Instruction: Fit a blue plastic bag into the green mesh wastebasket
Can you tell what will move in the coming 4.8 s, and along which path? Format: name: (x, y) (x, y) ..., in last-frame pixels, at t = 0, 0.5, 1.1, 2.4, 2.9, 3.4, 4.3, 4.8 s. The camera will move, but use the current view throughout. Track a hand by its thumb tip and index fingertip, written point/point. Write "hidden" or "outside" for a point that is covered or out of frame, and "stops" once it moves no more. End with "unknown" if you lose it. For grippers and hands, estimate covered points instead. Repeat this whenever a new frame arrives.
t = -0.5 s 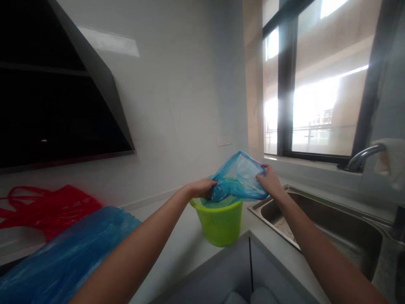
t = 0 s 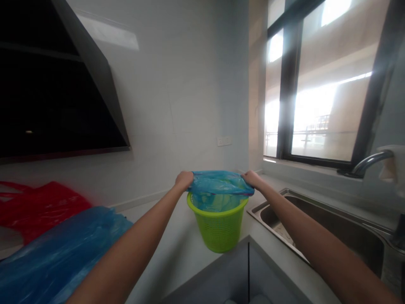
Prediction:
blue plastic bag with red drawstring: (220, 187) (218, 194) (216, 194) (215, 203) (217, 205) (219, 205) (219, 202) (220, 199)
left hand: (192, 176)/(194, 178) (198, 205)/(194, 206) (192, 190)/(193, 193) (188, 222)/(187, 229) (194, 193)/(193, 202) (200, 205)/(200, 203) (198, 187)/(195, 184) (196, 190)/(192, 190)
right hand: (240, 176)/(243, 184) (239, 189)/(241, 189) (243, 191)/(244, 195) (250, 223)/(251, 230) (251, 209)/(253, 219) (249, 205)/(252, 208) (248, 195)/(249, 188) (250, 187)/(253, 178)

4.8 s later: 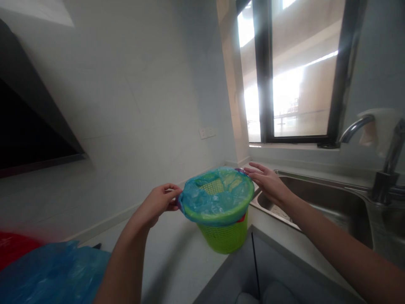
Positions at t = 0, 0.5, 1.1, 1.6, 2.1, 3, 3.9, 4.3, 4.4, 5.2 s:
blue plastic bag with red drawstring: (216, 195) (217, 197) (214, 195) (216, 191) (219, 194) (217, 193) (217, 193) (224, 198) (225, 199) (218, 194)
left hand: (186, 191)/(181, 193) (189, 190)/(189, 192) (191, 191)/(189, 193) (191, 189)/(185, 184) (193, 186)/(187, 180) (186, 189)/(185, 187) (183, 190)/(183, 190) (198, 193)/(194, 187) (200, 195)/(196, 188) (181, 197)/(179, 196)
right hand: (247, 175)/(248, 164) (252, 206)/(259, 214) (247, 191)/(254, 193) (247, 184)/(252, 186) (252, 186)/(251, 181) (244, 176)/(244, 180) (247, 179)/(251, 180) (254, 176)/(253, 174) (255, 175)/(253, 174) (247, 202)/(234, 190)

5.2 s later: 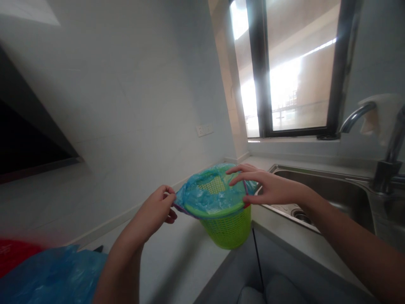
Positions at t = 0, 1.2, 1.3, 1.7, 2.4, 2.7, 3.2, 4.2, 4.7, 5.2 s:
blue plastic bag with red drawstring: (215, 192) (210, 195) (209, 195) (206, 191) (211, 191) (207, 190) (201, 179) (162, 185) (198, 180) (211, 177)
green mesh wastebasket: (223, 214) (223, 214) (223, 214) (223, 214) (223, 214) (221, 217) (216, 209) stops
left hand: (177, 197)/(175, 196) (200, 177)/(197, 177) (200, 169)/(198, 174) (198, 174)/(199, 170) (201, 173)/(202, 175) (192, 169)/(193, 172) (164, 170)/(161, 166) unknown
right hand: (245, 199)/(231, 187) (236, 215)/(240, 218) (236, 212)/(241, 217) (239, 202)/(235, 205) (237, 192)/(239, 194) (237, 180)/(237, 182) (238, 158)/(242, 156) (223, 173)/(225, 167) (249, 153)/(254, 153) (260, 145)/(264, 143)

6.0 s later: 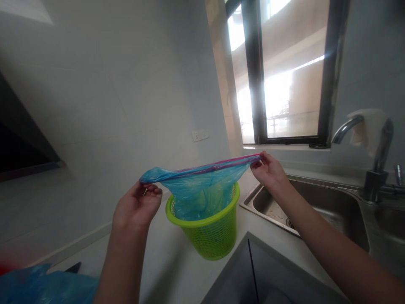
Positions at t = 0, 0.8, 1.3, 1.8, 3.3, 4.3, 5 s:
blue plastic bag with red drawstring: (202, 187) (206, 194) (206, 192) (203, 189) (203, 192) (208, 200) (211, 199)
right hand: (260, 152)/(265, 153) (251, 156)/(253, 156) (253, 155)/(259, 156) (258, 160)/(257, 157) (255, 160)/(259, 161) (200, 176)/(196, 180) (205, 166)/(205, 176)

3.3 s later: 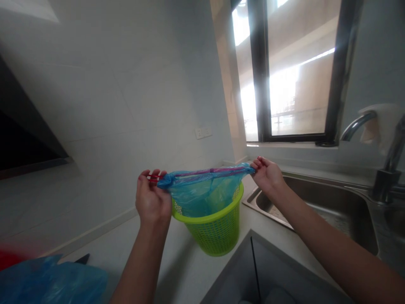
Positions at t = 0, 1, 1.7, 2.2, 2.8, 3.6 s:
blue plastic bag with red drawstring: (206, 189) (211, 197) (214, 195) (213, 198) (211, 195) (214, 194)
left hand: (143, 175)/(148, 173) (205, 173)/(209, 183) (209, 174)/(203, 175) (202, 173)/(201, 172) (199, 170)/(198, 175) (193, 168)/(189, 168)
right hand: (259, 157)/(263, 158) (203, 173)/(199, 177) (209, 162)/(208, 173) (212, 180)/(211, 183) (213, 167)/(214, 176) (221, 159)/(215, 159)

